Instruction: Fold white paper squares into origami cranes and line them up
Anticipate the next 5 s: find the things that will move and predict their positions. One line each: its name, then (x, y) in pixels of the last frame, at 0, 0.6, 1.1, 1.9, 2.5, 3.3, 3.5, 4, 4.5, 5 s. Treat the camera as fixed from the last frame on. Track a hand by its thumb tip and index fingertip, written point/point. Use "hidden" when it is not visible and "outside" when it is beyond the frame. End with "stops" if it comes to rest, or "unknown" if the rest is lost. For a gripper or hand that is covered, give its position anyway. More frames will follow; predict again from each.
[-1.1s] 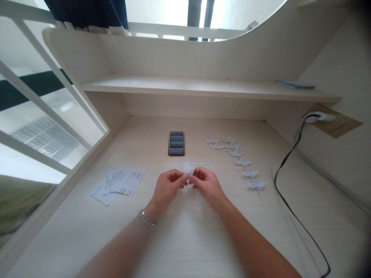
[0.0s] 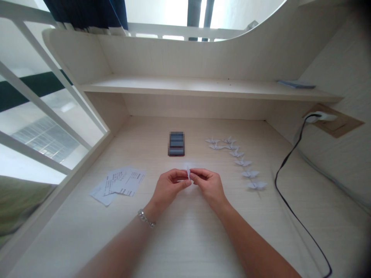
partly folded white paper crane: (188, 173) (189, 174) (189, 173) (189, 176) (189, 176) (188, 175) (188, 176) (187, 181) (187, 180) (186, 177)
left hand: (191, 183)/(189, 176) (190, 183)/(189, 177) (191, 182)/(189, 177) (187, 177)/(187, 177) (188, 178)/(189, 177) (189, 179)/(187, 172) (190, 180)/(189, 174) (188, 178)/(187, 174) (186, 176)/(186, 176) (188, 178)/(182, 171)
right hand: (191, 175)/(189, 170) (190, 176)/(192, 173) (191, 177)/(191, 177) (190, 176)/(189, 171) (191, 175)/(189, 175) (190, 176)/(188, 177) (191, 176)/(189, 179) (189, 179)/(187, 179) (186, 181)/(190, 176) (186, 181)/(188, 174)

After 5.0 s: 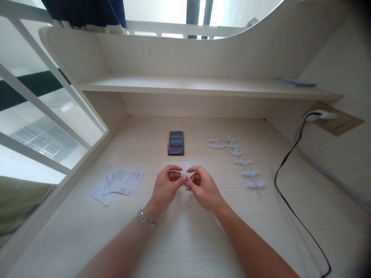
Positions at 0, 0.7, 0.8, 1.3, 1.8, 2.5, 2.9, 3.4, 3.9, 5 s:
right hand: (186, 180)/(188, 173) (187, 177)/(188, 183) (187, 178)/(189, 183) (186, 180)/(187, 185) (186, 178)/(186, 184) (182, 183)/(186, 190) (185, 179)/(183, 185) (192, 173)/(190, 168) (190, 174)/(190, 169) (186, 182)/(185, 180)

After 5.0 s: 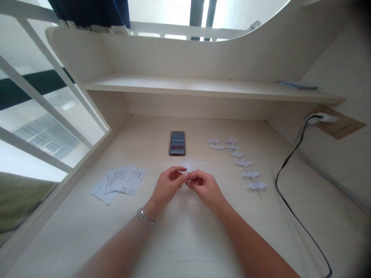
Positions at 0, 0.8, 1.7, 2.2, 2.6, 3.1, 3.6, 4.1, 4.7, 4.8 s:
partly folded white paper crane: (187, 180) (184, 176) (185, 176) (186, 176) (186, 176) (183, 174) (184, 170) (186, 169) (188, 174) (187, 174)
left hand: (187, 176)/(188, 172) (182, 169)/(181, 170) (187, 175)/(184, 172) (190, 177)/(186, 172) (186, 173)/(187, 178) (183, 171)/(183, 175) (184, 168)/(184, 169) stops
right hand: (187, 182)/(187, 180) (186, 182)/(190, 181) (186, 180)/(188, 184) (188, 176)/(188, 180) (188, 179)/(189, 185) (187, 178)/(188, 184) (192, 172)/(192, 179) (193, 171)/(194, 178) (189, 175)/(192, 179) (189, 177)/(192, 181)

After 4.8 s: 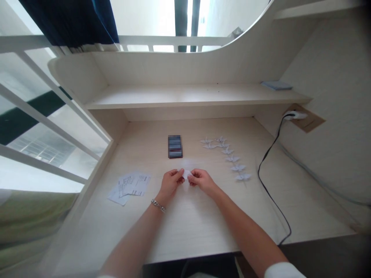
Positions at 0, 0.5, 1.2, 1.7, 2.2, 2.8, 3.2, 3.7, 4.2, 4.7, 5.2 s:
partly folded white paper crane: (186, 175) (187, 183) (187, 182) (187, 182) (187, 183) (187, 183) (187, 183) (186, 184) (188, 180) (190, 180) (191, 179)
left hand: (185, 172)/(185, 175) (183, 179)/(185, 182) (184, 183)/(184, 178) (182, 181)/(184, 179) (181, 181)/(184, 179) (180, 182)/(183, 180) (181, 183)/(183, 181) (187, 186)/(184, 180) stops
right hand: (188, 177)/(190, 180) (191, 183)/(191, 183) (192, 183)/(190, 182) (192, 183)/(191, 181) (192, 183)/(191, 181) (192, 184)/(190, 182) (192, 184)/(190, 182) (189, 183)/(187, 179) (187, 183)/(186, 180) (190, 180)/(189, 183) (192, 178)/(192, 182)

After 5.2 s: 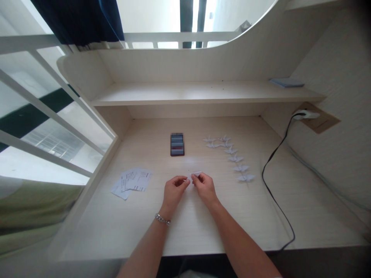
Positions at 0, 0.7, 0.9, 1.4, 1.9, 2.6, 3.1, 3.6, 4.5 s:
partly folded white paper crane: (192, 177) (192, 177) (192, 177) (192, 178) (190, 180) (188, 181) (186, 182) (184, 180) (188, 175)

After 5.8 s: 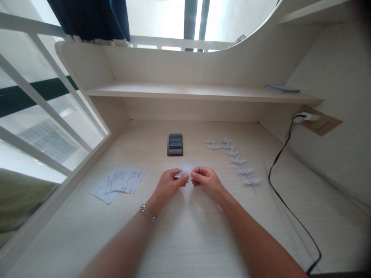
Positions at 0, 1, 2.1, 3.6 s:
left hand: (190, 177)/(189, 179) (188, 175)/(188, 171) (189, 177)/(188, 174) (187, 179)/(188, 177)

